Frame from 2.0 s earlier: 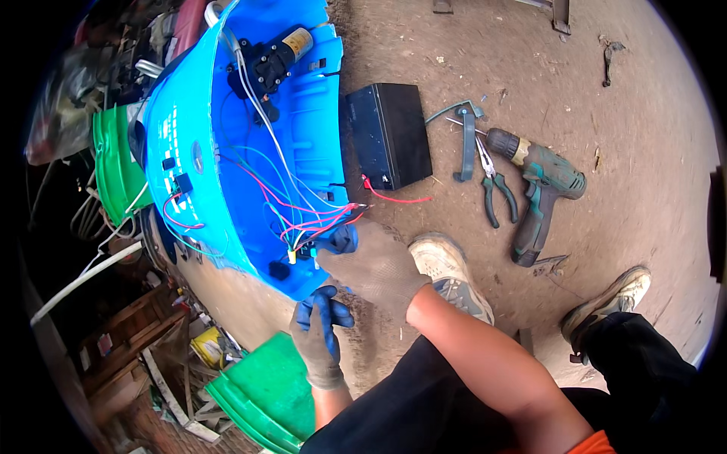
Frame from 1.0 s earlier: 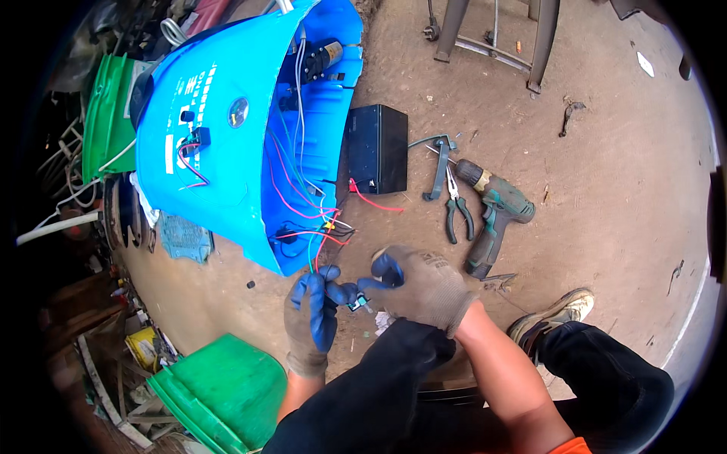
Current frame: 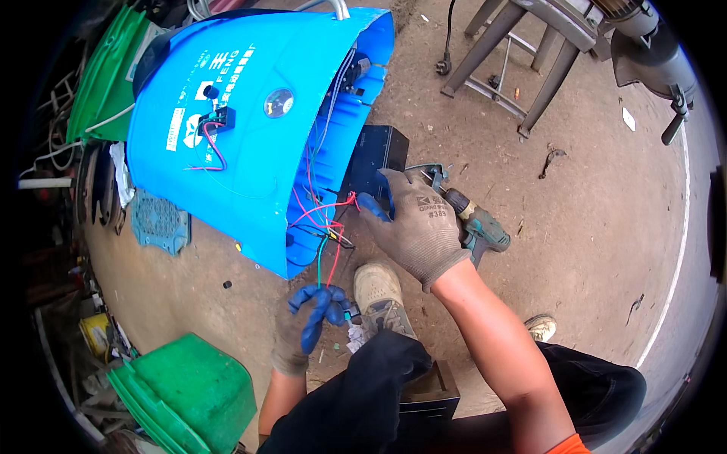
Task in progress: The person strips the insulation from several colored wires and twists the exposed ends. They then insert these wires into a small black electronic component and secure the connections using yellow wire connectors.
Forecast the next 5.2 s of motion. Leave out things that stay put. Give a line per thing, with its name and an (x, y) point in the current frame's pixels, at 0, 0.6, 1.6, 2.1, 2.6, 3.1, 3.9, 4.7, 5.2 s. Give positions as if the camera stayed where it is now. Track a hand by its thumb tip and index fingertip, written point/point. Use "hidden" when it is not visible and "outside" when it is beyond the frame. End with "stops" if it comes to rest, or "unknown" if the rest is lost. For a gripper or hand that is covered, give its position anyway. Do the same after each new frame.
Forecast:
black control switch with teal base and wire leads: (352, 314) (351, 315) (337, 322) (331, 288) (323, 297) (325, 312) hidden hidden (316, 287)
bundle of colored wires with yellow connector: (333, 227) (329, 222) (337, 238) (337, 238) (337, 238) (337, 238) (309, 250) (319, 247) (330, 227)
left hand: (319, 291)/(337, 294) (322, 293)/(338, 296) (324, 316)/(334, 313) (322, 297)/(327, 279) (311, 292)/(283, 265) (290, 297)/(284, 273) (290, 293)/(291, 274) (312, 279)/(302, 249) (313, 273)/(331, 234)
right hand: (365, 209)/(387, 187) (341, 237)/(345, 215) (341, 287)/(355, 292) (379, 304)/(373, 284) (395, 290)/(388, 274) (391, 271)/(403, 244) (324, 260)/(309, 257) (339, 261)/(328, 253) (354, 268)/(354, 245)

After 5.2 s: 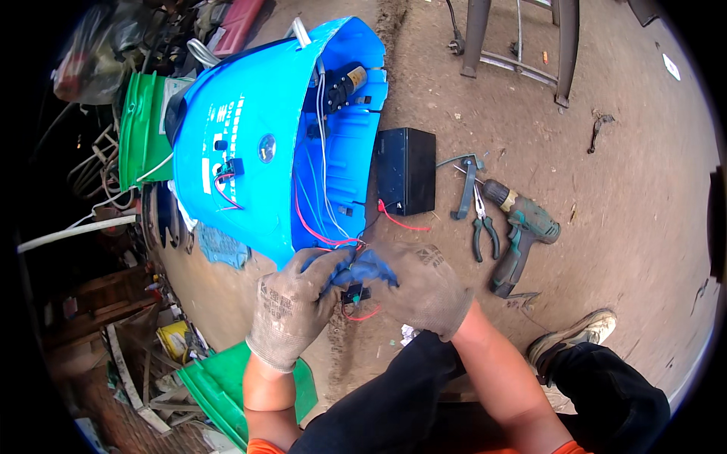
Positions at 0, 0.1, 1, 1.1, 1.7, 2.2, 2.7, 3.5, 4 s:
black control switch with teal base and wire leads: (354, 293) (350, 289) (362, 274) (366, 269) (397, 221) stops
bundle of colored wires with yellow connector: (344, 245) (342, 246) (348, 242) (360, 253) (368, 230) stops
grey and blue work glove: hidden hidden hidden hidden hidden (583, 231) (486, 184) (527, 238) (609, 224)
grey and blue work glove: hidden hidden hidden hidden hidden hidden hidden (605, 299) (611, 186)
left hand: (333, 287)/(344, 252) (330, 286)/(340, 255) (340, 278)/(345, 246) (348, 283)/(347, 241) (535, 295)/(541, 239) (560, 269)/(571, 250) (449, 167)/(464, 176) (539, 243)/(551, 241) (361, 303)/(386, 256)
right hand: (369, 281)/(371, 258) (367, 281)/(370, 259) (378, 265)/(374, 242) (403, 247)/(399, 229) (545, 209)/(518, 224) (627, 190)/(612, 192) (541, 384)/(513, 328) (586, 371)/(608, 329) (658, 216)/(659, 214)

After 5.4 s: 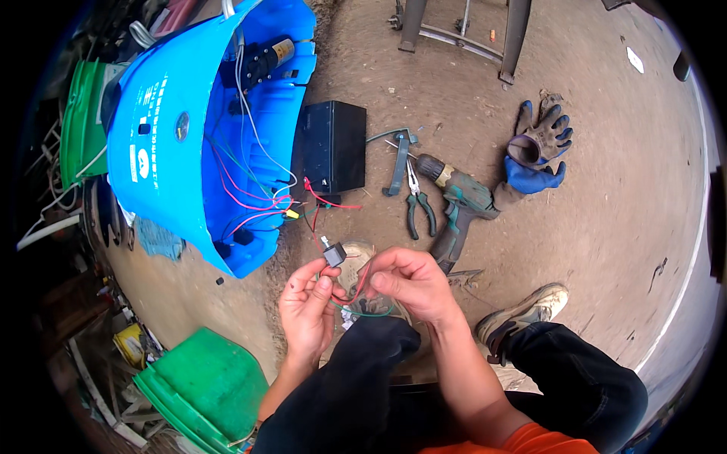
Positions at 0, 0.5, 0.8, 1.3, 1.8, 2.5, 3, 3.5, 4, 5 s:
black control switch with red, green and black leads: (334, 254) (322, 256) (313, 264) (292, 267) (335, 294) (365, 289) (352, 288) (333, 290) (325, 298) (350, 253)
red battery lead wire: (333, 204) (333, 204) (333, 204) (333, 204) (333, 204) (333, 204) (333, 204) (333, 204) (333, 204) (317, 209)
left hand: (323, 282)/(319, 260) (322, 288)/(306, 264) (296, 290)/(297, 274) (298, 288)/(287, 269) (329, 301)/(327, 294) (349, 287)/(365, 286) (323, 287)/(330, 282) (320, 296)/(325, 294) (314, 306)/(317, 306) (340, 240)/(343, 237)
right hand: (375, 278)/(369, 273) (380, 262)/(380, 254) (384, 259)/(382, 251) (391, 244)/(389, 241) (384, 248)/(384, 250) (370, 267)/(371, 267) (382, 269)/(387, 266) (332, 265)/(335, 244) (342, 242)/(346, 230) (363, 246)/(369, 246)

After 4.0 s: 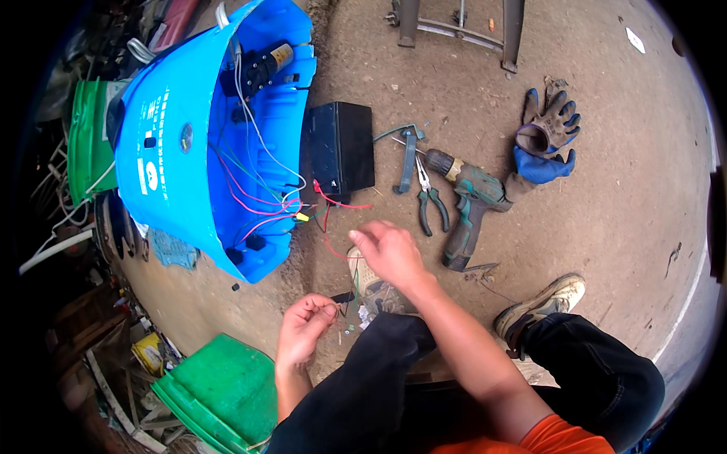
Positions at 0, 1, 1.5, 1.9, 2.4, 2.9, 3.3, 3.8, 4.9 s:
black control switch with red, green and black leads: (342, 299) (365, 253) (358, 251) (362, 251) (349, 231) (354, 252) (351, 243) hidden (344, 224)
red battery lead wire: (341, 204) (330, 210) (331, 212) (332, 212) (329, 212) stops
left hand: (330, 307)/(334, 306) (354, 240)/(357, 237) (355, 243)/(362, 241) (359, 248)/(364, 244) (360, 250)/(360, 245) (346, 247)/(347, 246) (341, 239)/(346, 243) (342, 237)/(346, 245) (343, 246)/(342, 239)
right hand: (356, 242)/(360, 230) (377, 245)/(383, 244) (376, 245)/(368, 238) (376, 245)/(372, 238) (369, 245)/(370, 250) (366, 251)/(360, 239) (356, 253)/(357, 233) (357, 249)/(356, 239) (349, 234)/(359, 251)

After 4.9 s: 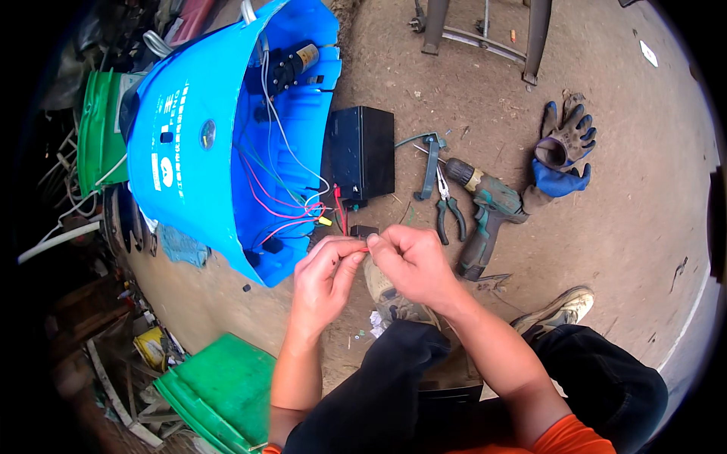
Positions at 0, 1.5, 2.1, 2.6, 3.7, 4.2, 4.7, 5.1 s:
left hand: (362, 254)/(361, 247) (327, 231)/(322, 229) (326, 230)/(320, 225) (325, 227)/(319, 224) (327, 220)/(323, 210) (319, 217)/(317, 208) (320, 214)/(318, 202) (321, 211)/(320, 200)
right hand: (368, 242)/(378, 260) (336, 219)/(333, 216) (343, 226)/(336, 214) (346, 219)/(343, 213) (343, 214)/(339, 207) (336, 214)/(337, 210) (349, 220)/(352, 212) (348, 218)/(340, 206)

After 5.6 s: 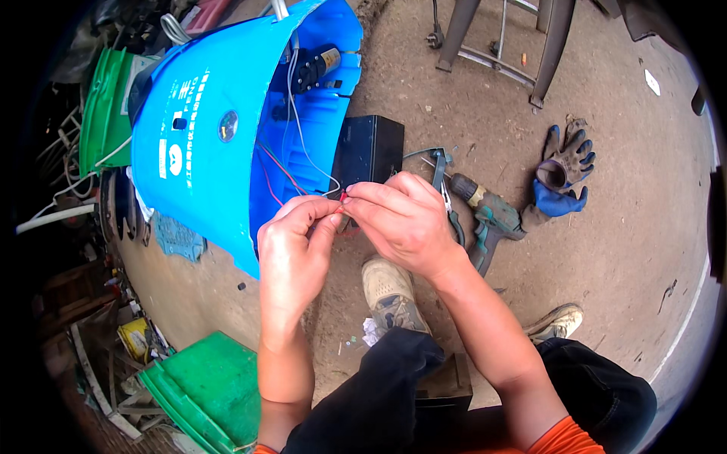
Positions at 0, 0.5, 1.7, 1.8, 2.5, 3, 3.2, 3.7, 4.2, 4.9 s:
black control switch with red, green and black leads: hidden hidden hidden hidden hidden (365, 224) (365, 224) (393, 228) (395, 228) (418, 247)
bundle of colored wires with yellow connector: (341, 208) (339, 212) (352, 218) (347, 219) (343, 216) (342, 210) (342, 212) (331, 216) stops
left hand: (335, 215)/(334, 208) (335, 216)/(335, 210) (338, 222)/(337, 216) (338, 222)/(337, 216) (334, 219)/(335, 213) (337, 217)/(335, 207) (339, 222)/(338, 202) (338, 251)/(332, 229) (356, 249)/(341, 233) (368, 259)/(364, 258)
right hand: (359, 216)/(356, 204) (358, 218)/(367, 214) (368, 229)/(367, 212) (366, 229)/(363, 213) (367, 226)/(360, 213) (430, 153)/(422, 185) (400, 201)/(402, 226) (396, 204)/(392, 218) (414, 230)/(407, 236) (437, 244)/(420, 241)

